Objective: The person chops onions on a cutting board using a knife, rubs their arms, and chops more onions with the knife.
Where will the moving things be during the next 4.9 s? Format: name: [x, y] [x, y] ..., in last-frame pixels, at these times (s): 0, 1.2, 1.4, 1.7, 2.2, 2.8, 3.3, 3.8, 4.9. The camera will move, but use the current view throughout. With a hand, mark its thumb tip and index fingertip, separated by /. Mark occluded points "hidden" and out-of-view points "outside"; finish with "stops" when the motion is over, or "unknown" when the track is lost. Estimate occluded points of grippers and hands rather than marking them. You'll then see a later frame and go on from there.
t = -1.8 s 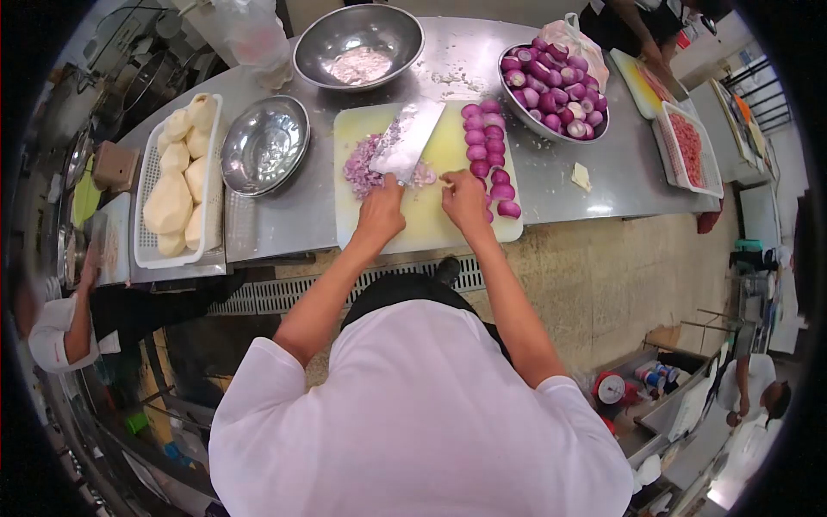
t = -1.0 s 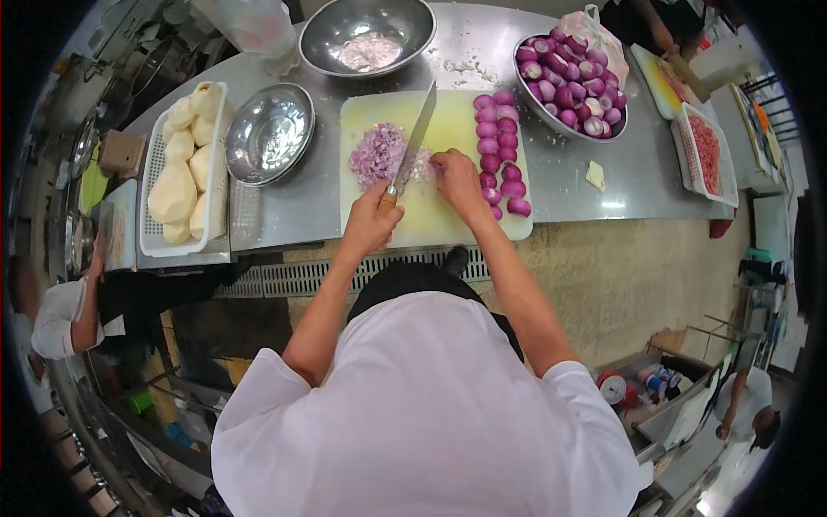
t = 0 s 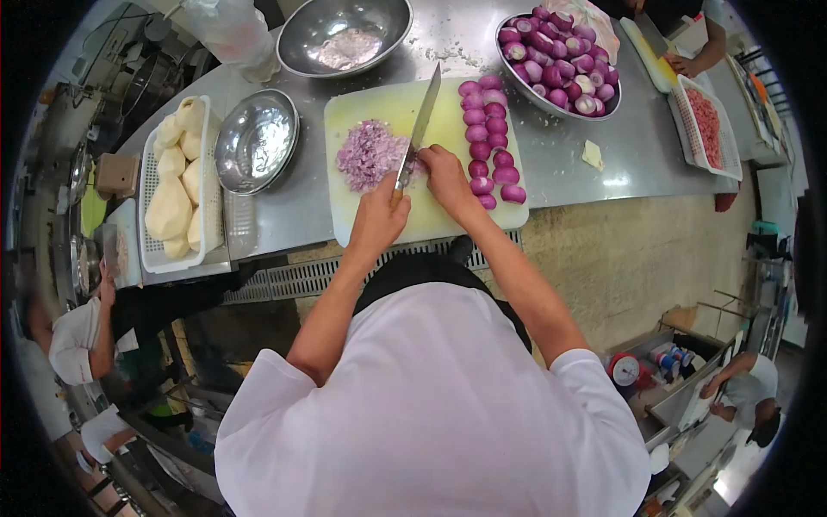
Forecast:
large kitchen knife: [417, 132] [426, 136] [427, 132] [427, 133] [425, 142] [413, 172] [393, 146] [399, 158] [402, 164]
red onion half: [486, 202] [486, 202] [486, 202] [486, 202] [486, 202] [469, 201] [418, 153] stops
left hand: [405, 195]/[402, 179] [417, 200]/[410, 188] [416, 199]/[411, 186] [416, 198]/[410, 184] [421, 207]/[416, 199] [393, 237]/[389, 223] [390, 198]/[382, 195] [382, 213]/[376, 211] [382, 223]/[376, 217]
right hand: [432, 167]/[423, 162] [436, 168]/[427, 163] [437, 167]/[428, 161] [436, 166]/[429, 161] [494, 153]/[490, 147] [480, 220]/[479, 208] [426, 150]/[425, 142] [420, 152]/[411, 148] [421, 156]/[419, 148]

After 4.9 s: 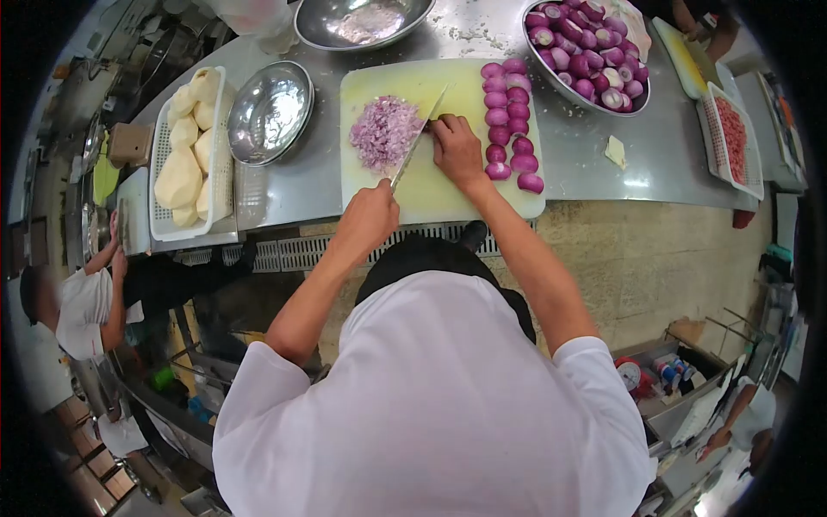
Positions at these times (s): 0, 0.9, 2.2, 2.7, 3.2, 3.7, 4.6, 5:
large kitchen knife: [416, 142] [421, 146] [418, 134] [416, 140] [412, 149] [414, 154] [401, 150] [400, 151]
red onion half: [498, 171] [498, 171] [498, 171] [498, 171] [498, 171] [498, 171] [494, 171] [445, 156]
right hand: [437, 135]/[435, 127] [442, 136]/[441, 130] [441, 129]/[437, 125] [441, 131]/[435, 127] [438, 134]/[433, 130] [443, 136]/[439, 132] [509, 182]/[506, 171] [456, 164]/[457, 156]

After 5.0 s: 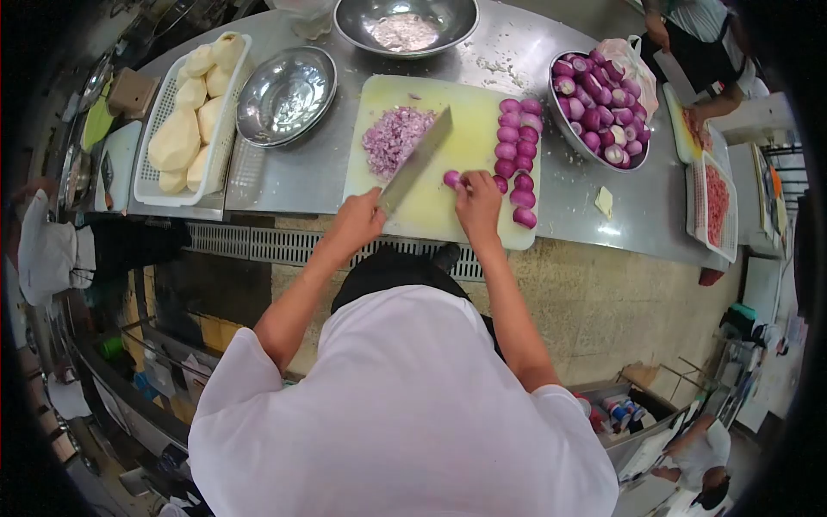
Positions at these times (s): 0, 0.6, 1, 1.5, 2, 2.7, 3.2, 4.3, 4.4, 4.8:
large kitchen knife: [415, 164] [421, 168] [433, 155] [443, 148] [446, 146] [450, 133] [456, 146] [443, 146] [451, 147] [454, 149]
red onion half: [454, 178] [438, 164] [437, 163] [441, 165] [444, 168] stops
left hand: [383, 210]/[379, 205] [396, 219]/[391, 213] [405, 205]/[401, 200] [418, 198]/[413, 194] [420, 195]/[415, 191] [422, 179]/[419, 176] [419, 194]/[415, 186] [408, 196]/[406, 189] [412, 198]/[409, 192] [422, 197]/[419, 189]
right hand: [463, 187]/[465, 181] [448, 170]/[441, 153] [448, 170]/[442, 154] [449, 172]/[445, 159] [450, 171]/[447, 159] [453, 173]/[454, 167] stops

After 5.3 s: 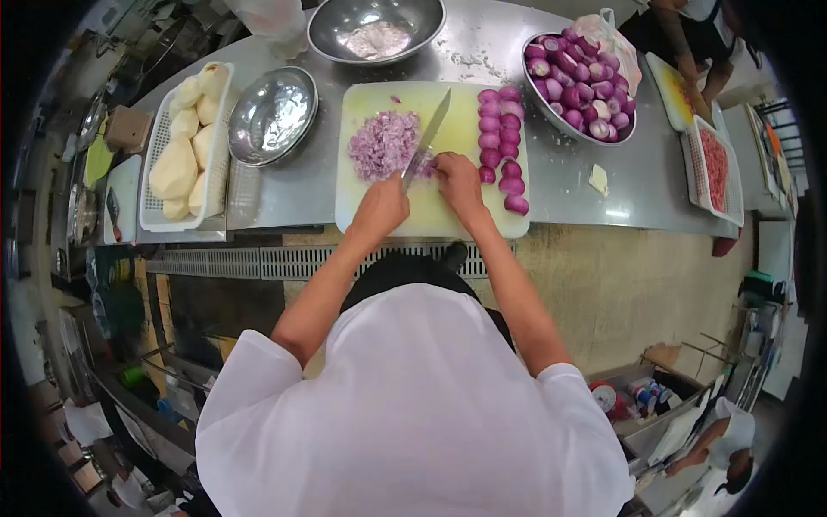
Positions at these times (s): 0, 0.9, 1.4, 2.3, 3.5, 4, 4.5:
large kitchen knife: [425, 142] [436, 138] [437, 154] [408, 141] [429, 132] [423, 134] [431, 137]
red onion half: [486, 174] [486, 174] [485, 175] [420, 165] stops
left hand: [400, 195]/[397, 186] [417, 192]/[412, 187] [417, 204]/[415, 201] [393, 194]/[389, 186] [412, 187]/[409, 182] [401, 187]/[396, 180] [409, 185]/[405, 180]
right hand: [441, 169]/[438, 165] [440, 176]/[437, 170] [498, 176]/[495, 168] [429, 167]/[421, 158] [434, 172]/[430, 164] [436, 175]/[430, 171] [431, 170]/[430, 168]

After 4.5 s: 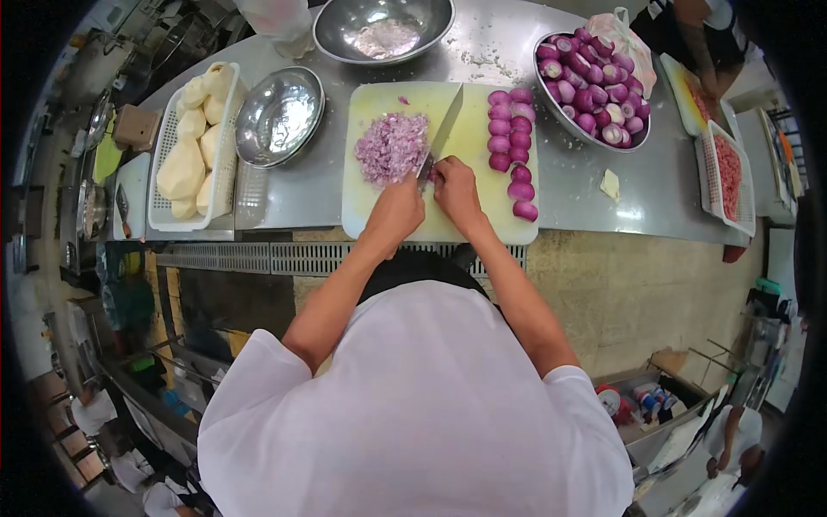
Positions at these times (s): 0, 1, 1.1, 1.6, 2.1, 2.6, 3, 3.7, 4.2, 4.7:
large kitchen knife: [438, 141] [434, 138] [437, 138] [446, 136] [410, 147] [425, 147] [426, 147] [433, 146] [434, 145] [430, 137]
red onion half: [499, 162] [499, 162] [499, 162] [499, 162] [476, 167] [431, 174] stops
left hand: [415, 190]/[412, 184] [411, 192]/[408, 187] [413, 197]/[409, 193] [426, 184]/[421, 183] [394, 200]/[390, 199] [402, 206]/[399, 197] [411, 206]/[407, 202] [416, 199]/[411, 192] [413, 201]/[409, 195] [404, 194]/[401, 185]
right hand: [439, 174]/[437, 172] [444, 176]/[438, 171] [443, 175]/[438, 171] [454, 177]/[448, 174] [481, 172]/[480, 162] [439, 178]/[431, 163] [442, 180]/[434, 166] [444, 180]/[438, 168] [444, 176]/[440, 169] [441, 173]/[437, 168]

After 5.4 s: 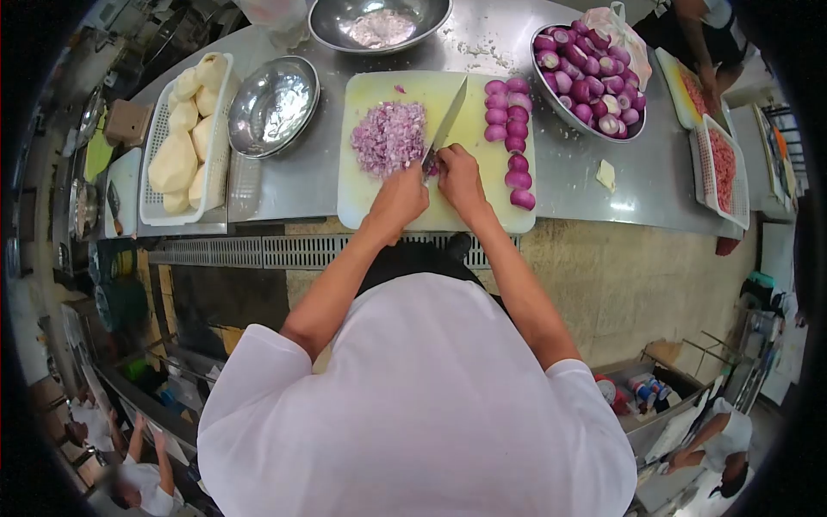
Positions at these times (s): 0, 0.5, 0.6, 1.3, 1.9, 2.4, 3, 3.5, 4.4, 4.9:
large kitchen knife: [442, 131] [432, 128] [432, 126] [444, 130] [449, 126] [454, 127] [454, 123] [410, 132] [433, 153] [435, 157]
red onion half: [495, 133] [495, 133] [495, 133] [495, 133] [495, 133] [495, 133] [495, 133] [466, 146] [438, 160] [440, 161]
left hand: [416, 187]/[412, 180] [404, 187]/[401, 181] [405, 184]/[402, 179] [419, 184]/[416, 179] [424, 180]/[421, 177] [430, 184]/[427, 177] [434, 171]/[430, 168] [395, 188]/[391, 182] [397, 210]/[395, 198] [395, 213]/[396, 202]
right hand: [446, 165]/[441, 159] [446, 167]/[440, 159] [446, 169]/[439, 160] [446, 170]/[442, 163] [451, 169]/[446, 163] [455, 171]/[450, 165] [470, 166]/[465, 160] [478, 152]/[475, 141] [445, 163]/[441, 152] [447, 164]/[444, 155]

